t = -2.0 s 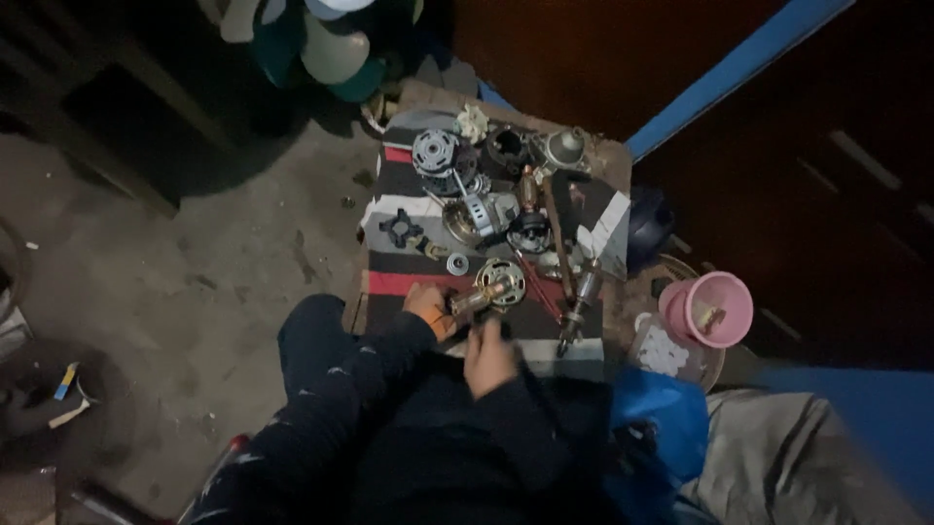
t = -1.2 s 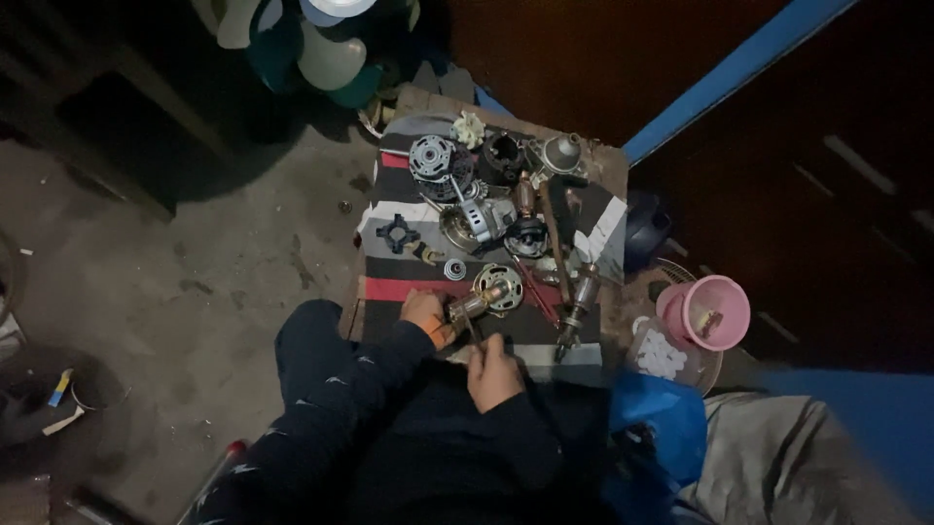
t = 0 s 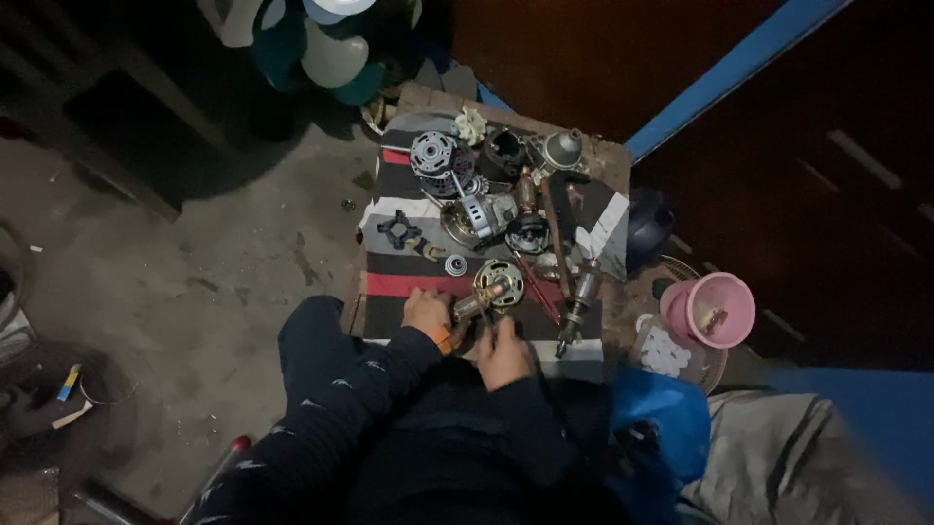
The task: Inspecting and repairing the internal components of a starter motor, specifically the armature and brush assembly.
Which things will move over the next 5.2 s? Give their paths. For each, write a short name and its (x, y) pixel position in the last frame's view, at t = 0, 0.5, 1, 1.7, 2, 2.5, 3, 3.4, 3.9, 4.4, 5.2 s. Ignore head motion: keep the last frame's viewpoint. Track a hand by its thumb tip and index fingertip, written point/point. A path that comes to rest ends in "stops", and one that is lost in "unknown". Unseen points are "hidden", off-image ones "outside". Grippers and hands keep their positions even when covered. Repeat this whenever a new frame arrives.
right hand: (490, 332)/(496, 338) (482, 315)/(487, 320) (484, 335)/(494, 340) (488, 331)/(497, 338) (491, 323)/(499, 330) (485, 335)/(493, 339) (492, 322)/(499, 325) (489, 317)/(497, 323) (492, 334)/(501, 340) (494, 328)/(506, 333) (492, 319)/(503, 323)

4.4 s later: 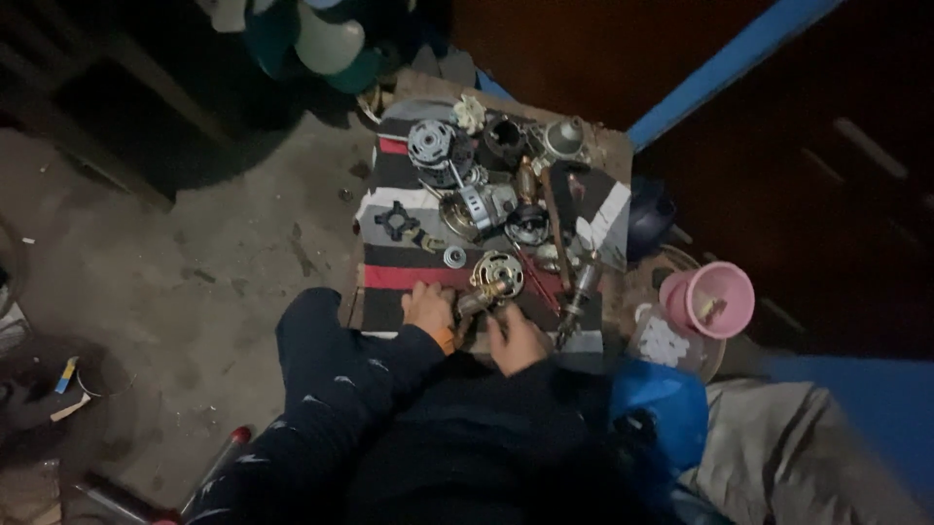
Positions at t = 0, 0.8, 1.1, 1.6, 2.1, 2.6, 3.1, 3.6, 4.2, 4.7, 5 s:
thin metal file: (492, 311) (488, 297) (495, 313) (484, 298) (483, 313) (492, 316) (491, 307) (494, 320) (474, 300) (497, 311) (484, 303)
left hand: (472, 315)/(452, 308) (455, 328)/(447, 303) (456, 302)/(448, 304) (457, 322)/(443, 304) (460, 318)/(449, 299) (457, 329)/(449, 302) (463, 326)/(451, 305) (473, 298)/(461, 297) (464, 329)/(449, 307) stops

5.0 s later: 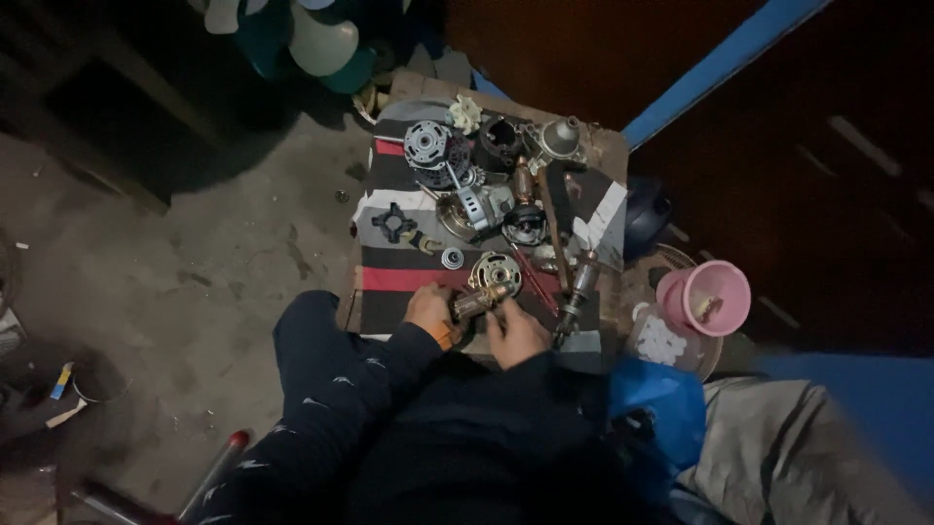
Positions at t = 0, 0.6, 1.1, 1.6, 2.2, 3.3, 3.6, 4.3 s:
thin metal file: (485, 302) (483, 296) (488, 319) (491, 331) (484, 310) (474, 317) (469, 315) (471, 325)
left hand: (462, 334)/(451, 305) (462, 323)/(450, 308) (462, 330)/(447, 307) (466, 296)/(449, 292) (462, 316)/(446, 302) (457, 320)/(448, 305) (458, 319)/(448, 302) (468, 321)/(449, 283)
right hand: (491, 317)/(498, 315) (486, 309)/(489, 319) (493, 335)/(500, 343) (494, 354)/(502, 361) (489, 327)/(496, 335) (480, 335)/(488, 345) stops

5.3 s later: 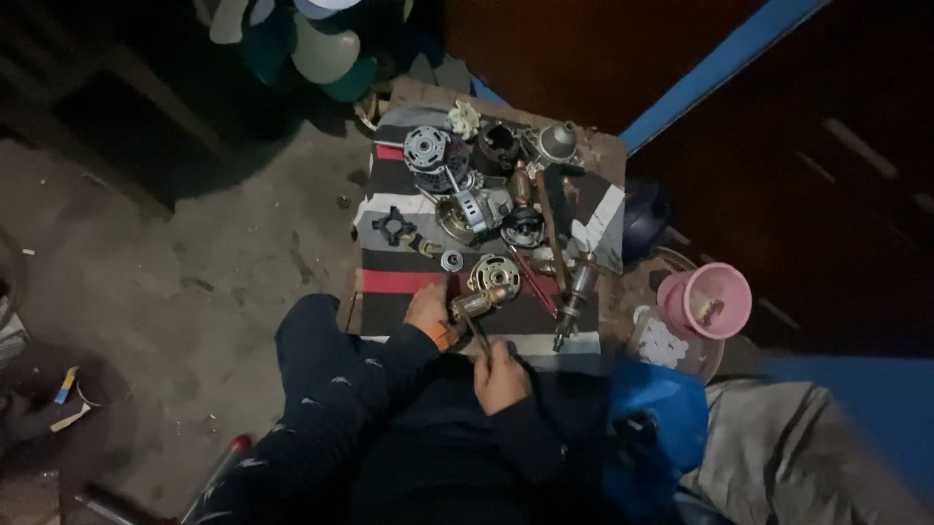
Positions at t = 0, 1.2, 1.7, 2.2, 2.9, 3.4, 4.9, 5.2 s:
left hand: (465, 318)/(443, 277) (488, 332)/(462, 266) (465, 324)/(443, 266) (464, 327)/(453, 276) (466, 332)/(446, 272) (470, 329)/(447, 280) (466, 327)/(443, 282) (464, 330)/(449, 296)

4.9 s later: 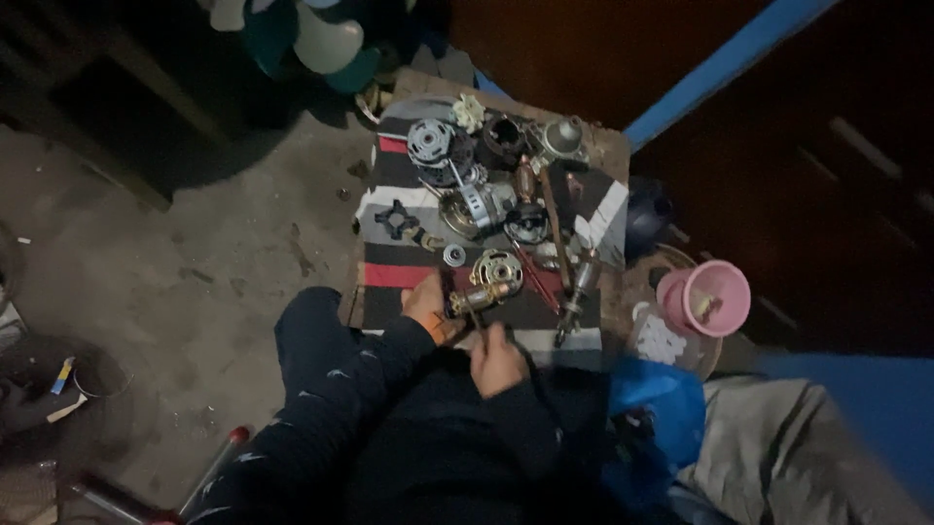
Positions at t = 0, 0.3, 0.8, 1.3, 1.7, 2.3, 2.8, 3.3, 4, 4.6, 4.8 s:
thin metal file: (476, 319) (476, 326) (469, 311) (469, 312) (479, 320) (487, 314) (491, 320) (490, 303) (491, 321) (490, 309) (489, 321)
left hand: (466, 322)/(444, 278) (465, 325)/(451, 291) (460, 301)/(452, 286) (466, 323)/(448, 281) (463, 325)/(448, 288) (464, 329)/(447, 281) (467, 321)/(452, 287) (455, 323)/(446, 280) (457, 323)/(447, 275) (444, 260)/(428, 285) (457, 316)/(443, 280)
right hand: (483, 341)/(492, 344) (483, 350)/(491, 354) (476, 329)/(485, 336) (477, 333)/(486, 340) (483, 336)/(492, 345) (488, 330)/(498, 334) (491, 335)/(499, 343) (493, 318)/(498, 325) (493, 339)/(498, 343) (491, 326)/(496, 332) (493, 342)/(499, 347)

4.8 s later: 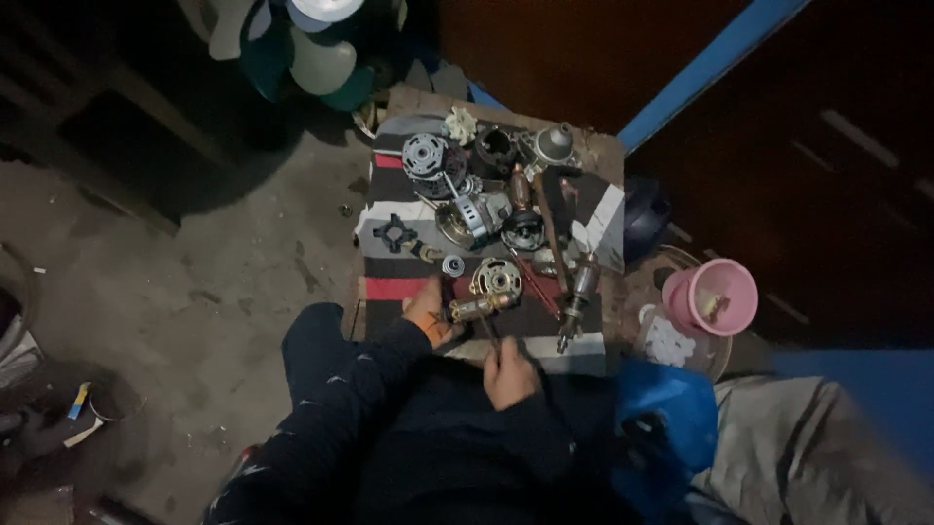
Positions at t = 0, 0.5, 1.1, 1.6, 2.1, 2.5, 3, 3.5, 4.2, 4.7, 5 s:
copper-wound armature with teal fan: (471, 309) (470, 313) (472, 309) (477, 308) (466, 311) (478, 319) (468, 317) (477, 315) (459, 321) (441, 317) (447, 316)
thin metal file: (490, 331) (487, 316) (492, 326) (472, 321) (518, 311) (521, 301) (529, 309) (531, 300) hidden hidden hidden
left hand: (459, 326)/(444, 292) (474, 319)/(448, 292) (456, 331)/(452, 285) (453, 300)/(449, 285) (460, 325)/(453, 303) (474, 344)/(476, 322) (478, 340)/(474, 325) (471, 320)/(458, 302) (448, 338)/(440, 310) (440, 345)/(426, 306) (437, 331)/(429, 315)
right hand: (495, 351)/(502, 356) (489, 335)/(498, 344) (492, 348)/(502, 353) (479, 341)/(484, 344) (512, 331)/(520, 333) (490, 327)/(498, 327) (502, 333)/(499, 327) (482, 339)/(509, 303) (483, 324)/(484, 300) (460, 325)/(473, 303) (477, 325)/(490, 308)

